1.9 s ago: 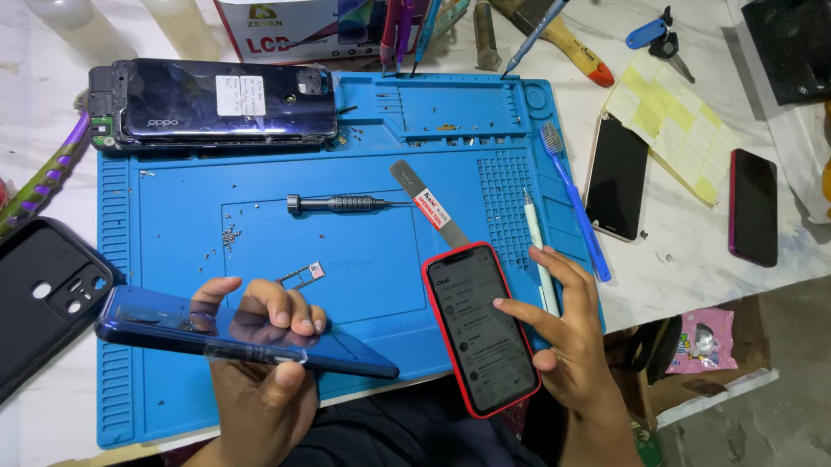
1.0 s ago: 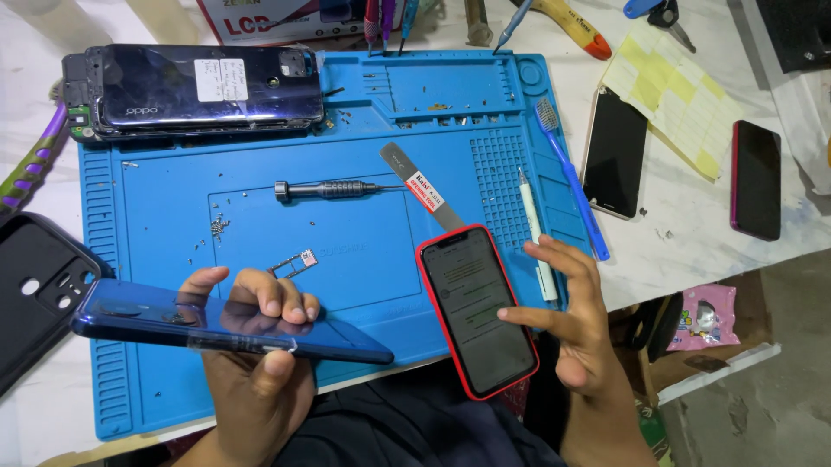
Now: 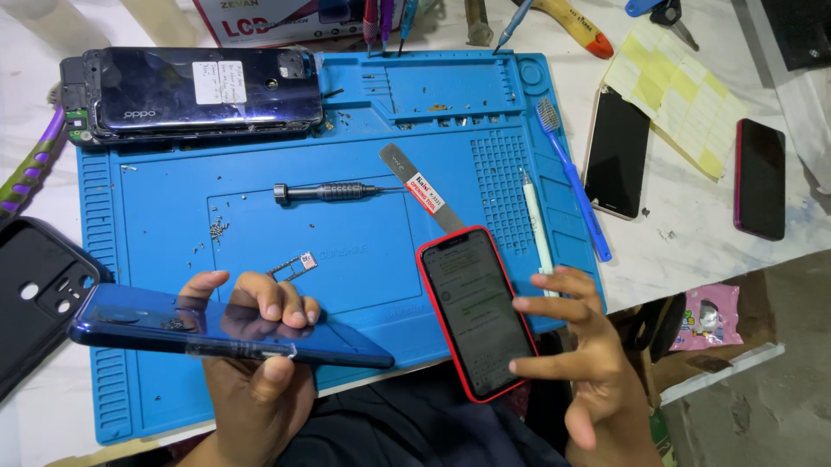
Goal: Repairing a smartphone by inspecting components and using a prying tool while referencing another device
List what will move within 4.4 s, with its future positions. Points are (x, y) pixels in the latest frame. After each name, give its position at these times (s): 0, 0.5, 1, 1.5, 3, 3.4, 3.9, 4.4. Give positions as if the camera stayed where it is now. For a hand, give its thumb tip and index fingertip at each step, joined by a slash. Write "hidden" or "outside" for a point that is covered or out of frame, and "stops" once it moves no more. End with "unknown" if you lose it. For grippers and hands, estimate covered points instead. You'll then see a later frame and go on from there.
right hand: (592, 445)/(511, 376) (595, 415)/(518, 349) (591, 416)/(515, 348) (587, 420)/(512, 352) (574, 431)/(495, 349) (584, 448)/(503, 377) (571, 450)/(488, 365) (592, 453)/(501, 379)

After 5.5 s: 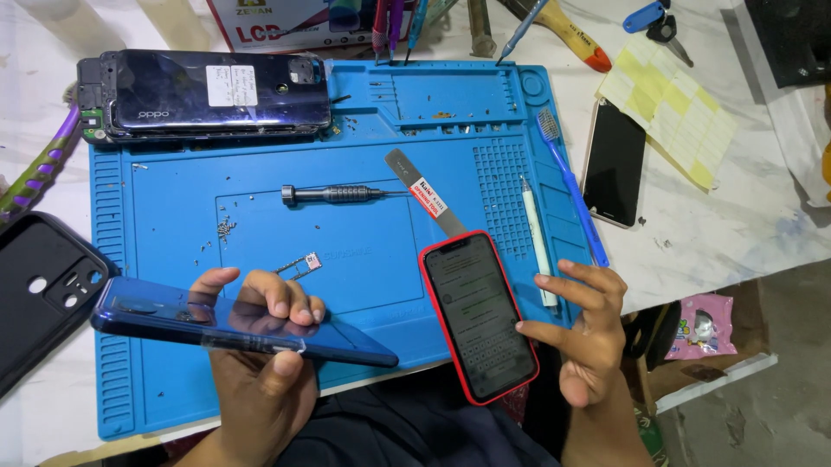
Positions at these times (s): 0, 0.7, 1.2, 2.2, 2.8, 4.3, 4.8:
blue smartphone with taped edge: (241, 324) (247, 328) stops
right hand: (586, 404)/(519, 332) (501, 362)/(449, 279) (543, 357)/(478, 263) (582, 354)/(503, 281) (555, 352)/(485, 274) (586, 394)/(511, 321) (591, 413)/(503, 338)

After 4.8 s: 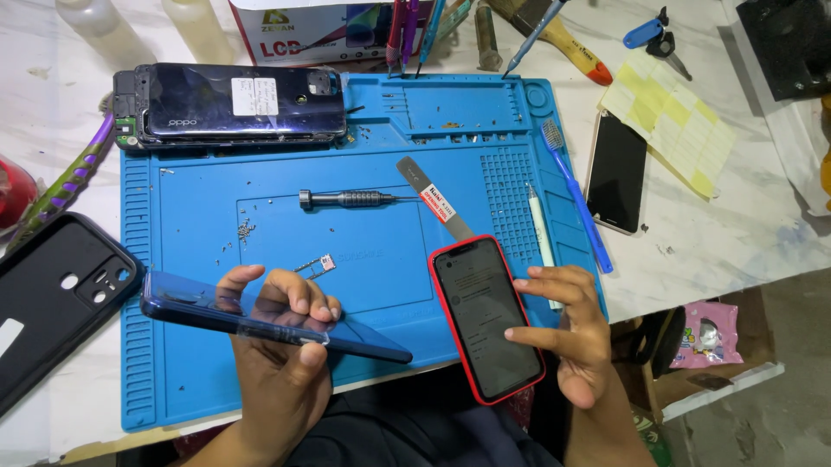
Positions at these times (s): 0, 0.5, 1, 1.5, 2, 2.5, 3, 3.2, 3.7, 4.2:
right hand: (595, 406)/(509, 337) (593, 428)/(524, 349) (572, 424)/(509, 341) (580, 434)/(509, 350) (584, 456)/(509, 369) (577, 460)/(513, 375) (579, 462)/(514, 383) outside/(513, 387) (562, 466)/(508, 390) (580, 421)/(519, 345)

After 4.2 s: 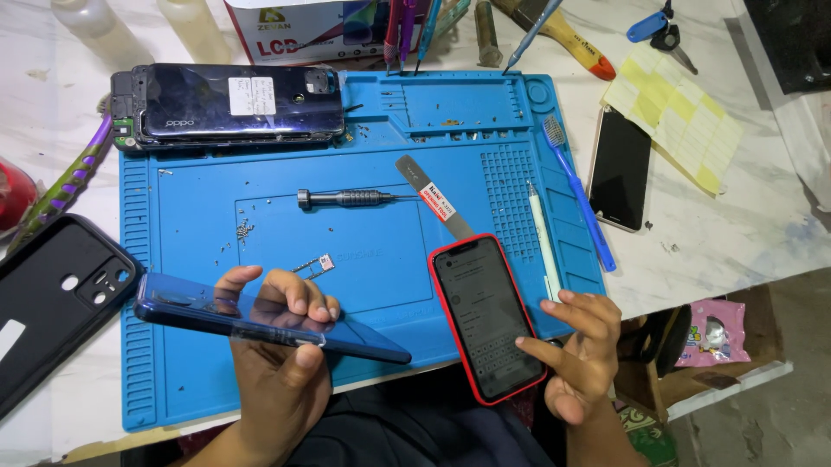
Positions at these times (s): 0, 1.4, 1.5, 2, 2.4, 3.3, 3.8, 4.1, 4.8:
right hand: (580, 423)/(519, 345) (588, 440)/(527, 359) (583, 441)/(523, 362) (571, 437)/(513, 347) (565, 459)/(504, 362) (560, 454)/(498, 357) (540, 449)/(486, 355) (531, 457)/(474, 364) (582, 438)/(534, 355)

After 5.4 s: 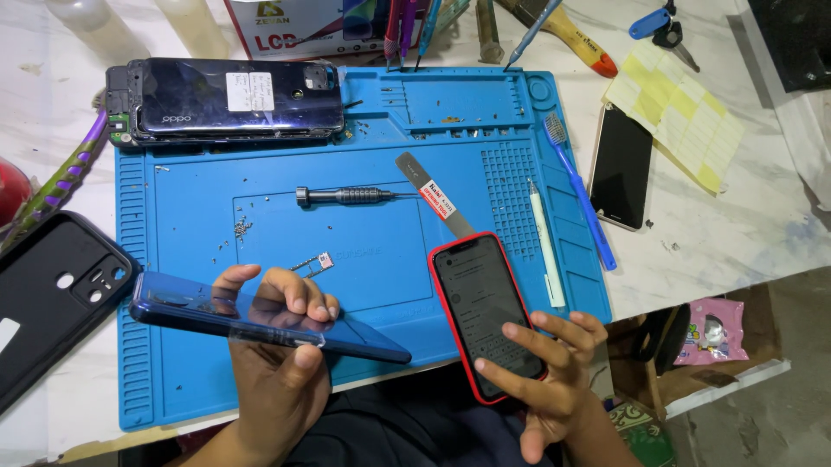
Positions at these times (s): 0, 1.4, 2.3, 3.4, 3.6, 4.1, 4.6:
right hand: (535, 464)/(478, 371) (564, 411)/(521, 327) (563, 439)/(516, 351) (569, 435)/(523, 350) (550, 466)/(506, 374) (538, 465)/(480, 369) (563, 459)/(509, 371)

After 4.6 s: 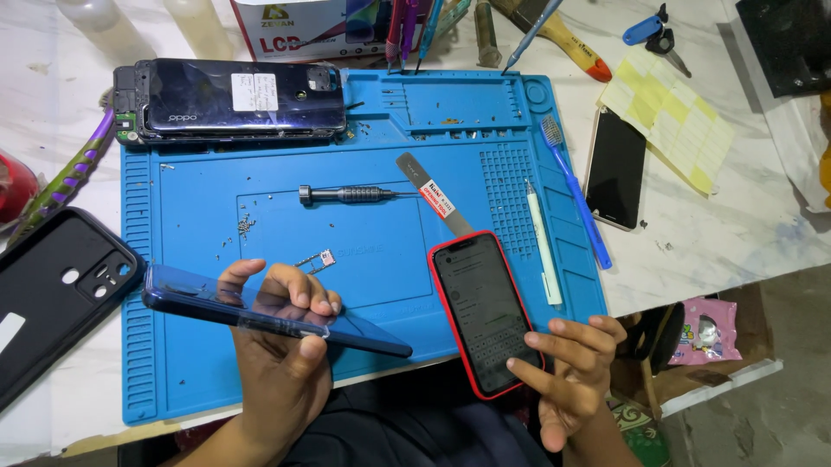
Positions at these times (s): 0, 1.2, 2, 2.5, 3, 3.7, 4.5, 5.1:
right hand: (560, 450)/(507, 367) (559, 417)/(516, 335) (528, 451)/(477, 364) (568, 411)/(525, 321) (567, 421)/(520, 344) (542, 438)/(489, 349) (544, 440)/(489, 352) (555, 414)/(512, 338)

